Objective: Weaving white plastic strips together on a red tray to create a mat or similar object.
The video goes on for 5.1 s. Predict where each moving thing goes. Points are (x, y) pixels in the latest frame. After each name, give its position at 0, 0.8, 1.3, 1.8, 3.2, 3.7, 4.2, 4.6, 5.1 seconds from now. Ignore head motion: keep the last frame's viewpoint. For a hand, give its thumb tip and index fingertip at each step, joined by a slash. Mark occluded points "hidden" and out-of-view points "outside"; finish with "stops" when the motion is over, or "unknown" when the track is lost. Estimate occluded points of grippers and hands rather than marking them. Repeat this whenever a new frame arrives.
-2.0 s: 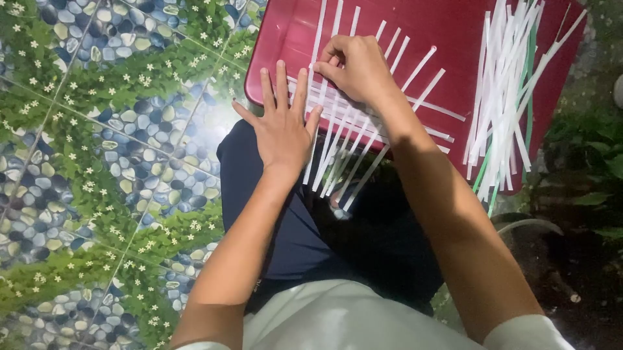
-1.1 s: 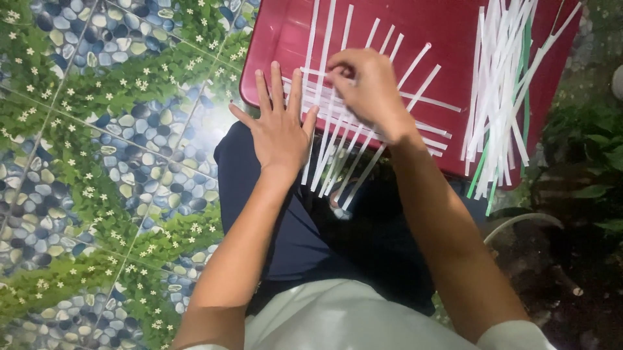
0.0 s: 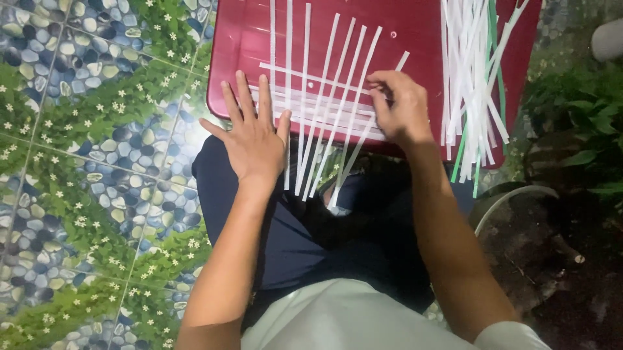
woven lattice of white plastic strips: (317, 109) (320, 109) (321, 109) (321, 109) (334, 88) stops
left hand: (287, 111)/(263, 77) (288, 110)/(264, 79) (287, 110)/(263, 78) (287, 110)/(263, 78) (324, 111)/(296, 75) (324, 111)/(294, 75) (323, 110)/(295, 74) (325, 109)/(295, 74) (315, 99)/(290, 67)
right hand: (372, 93)/(368, 84) (347, 148)/(380, 83) (356, 149)/(381, 84) (360, 148)/(375, 88) (316, 76)/(316, 48) (326, 69)/(312, 58) (330, 69)/(316, 64) (333, 70)/(318, 67) (330, 99)/(332, 68)

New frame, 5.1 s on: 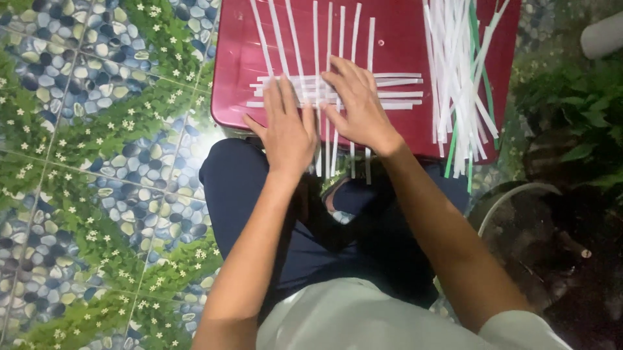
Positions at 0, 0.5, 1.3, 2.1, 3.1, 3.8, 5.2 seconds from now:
left hand: (308, 104)/(284, 76) (272, 68)/(263, 31) (287, 75)/(277, 43) (283, 76)/(276, 44) (283, 80)/(286, 47) (287, 77)/(286, 45) (265, 80)/(260, 45)
right hand: (322, 103)/(322, 74) (307, 133)/(296, 85) (302, 135)/(295, 78) (287, 138)/(278, 70) (302, 129)/(295, 64) (313, 127)/(312, 65) (279, 139)/(269, 69)

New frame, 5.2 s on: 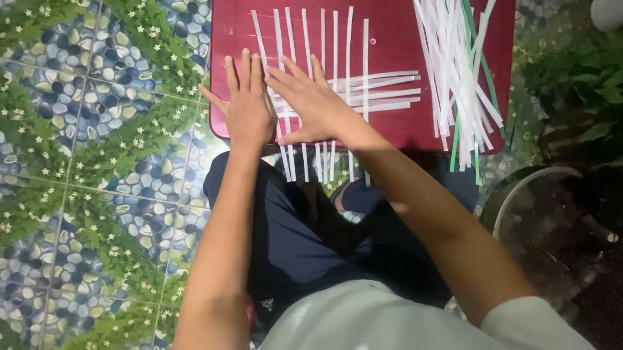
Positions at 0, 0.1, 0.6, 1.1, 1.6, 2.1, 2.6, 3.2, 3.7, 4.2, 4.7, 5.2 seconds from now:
left hand: (262, 88)/(254, 54) (257, 92)/(255, 54) (257, 96)/(252, 54) (252, 101)/(253, 55) (257, 99)/(253, 56) (253, 99)/(253, 54) (252, 101)/(252, 54) (256, 97)/(254, 53) (253, 99)/(253, 53) (256, 95)/(253, 52) stops
right hand: (280, 145)/(265, 77) (277, 146)/(262, 77) (291, 113)/(278, 92) (286, 93)/(278, 77) (286, 77)/(280, 72) (288, 76)/(280, 71) (320, 76)/(313, 70) (339, 73)/(333, 64) (353, 71)/(346, 62) (354, 70)/(349, 64) (346, 73)/(338, 67) (316, 86)/(306, 72)

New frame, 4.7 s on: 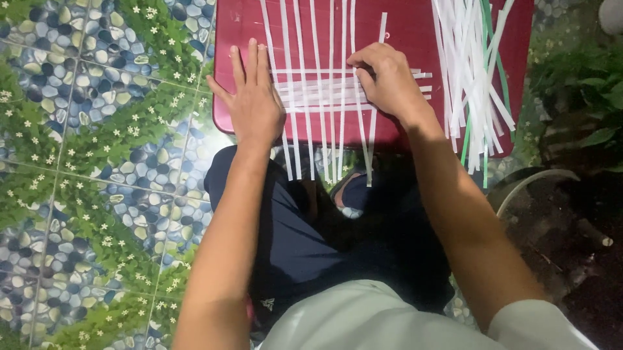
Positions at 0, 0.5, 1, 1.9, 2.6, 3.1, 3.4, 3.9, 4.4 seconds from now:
woven lattice of white plastic strips: (327, 91) (328, 92) (327, 92) (331, 92) (351, 87) (350, 82) stops
left hand: (262, 91)/(261, 45) (262, 88)/(261, 44) (264, 89)/(261, 46) (263, 82)/(268, 77) (323, 99)/(307, 65) (320, 101)/(306, 65) (318, 101)/(306, 69) (303, 110)/(305, 75) (299, 111)/(304, 73)
right hand: (358, 69)/(349, 62) (325, 82)/(316, 67) (297, 127)/(308, 54) (303, 121)/(308, 57) (359, 114)/(352, 55) (368, 106)/(358, 48) (368, 100)/(358, 48) stops

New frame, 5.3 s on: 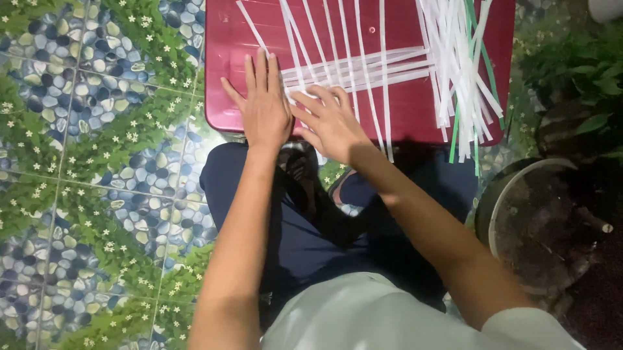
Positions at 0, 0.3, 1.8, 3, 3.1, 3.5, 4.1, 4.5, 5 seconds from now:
right hand: (297, 129)/(291, 110) (297, 121)/(303, 117) (295, 128)/(278, 52) (306, 131)/(291, 48) (307, 131)/(294, 50) (311, 127)/(300, 47) (321, 126)/(317, 53) (339, 120)/(324, 56) (337, 120)/(328, 53)

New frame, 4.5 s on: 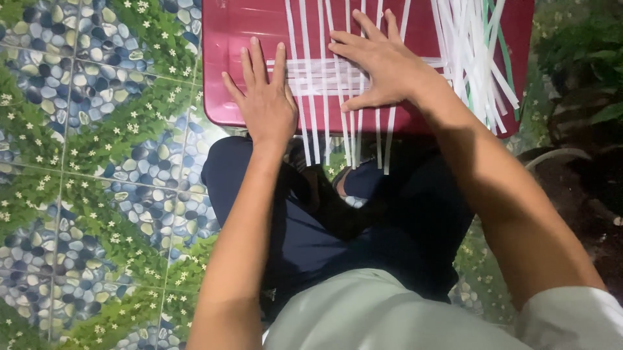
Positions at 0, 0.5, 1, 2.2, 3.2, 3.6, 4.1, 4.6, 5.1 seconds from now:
left hand: (280, 84)/(280, 43) (280, 85)/(281, 44) (280, 83)/(280, 43) (281, 83)/(280, 42) (280, 82)/(280, 42) (279, 84)/(280, 42) (280, 82)/(278, 42) (229, 69)/(201, 39) (223, 159)/(220, 140)
right hand: (345, 112)/(329, 43) (342, 112)/(333, 41) (349, 110)/(345, 42) (382, 108)/(376, 46) (391, 105)/(393, 38) (383, 106)/(387, 35) (385, 106)/(389, 30) (449, 79)/(478, 8) (478, 98)/(492, 78)

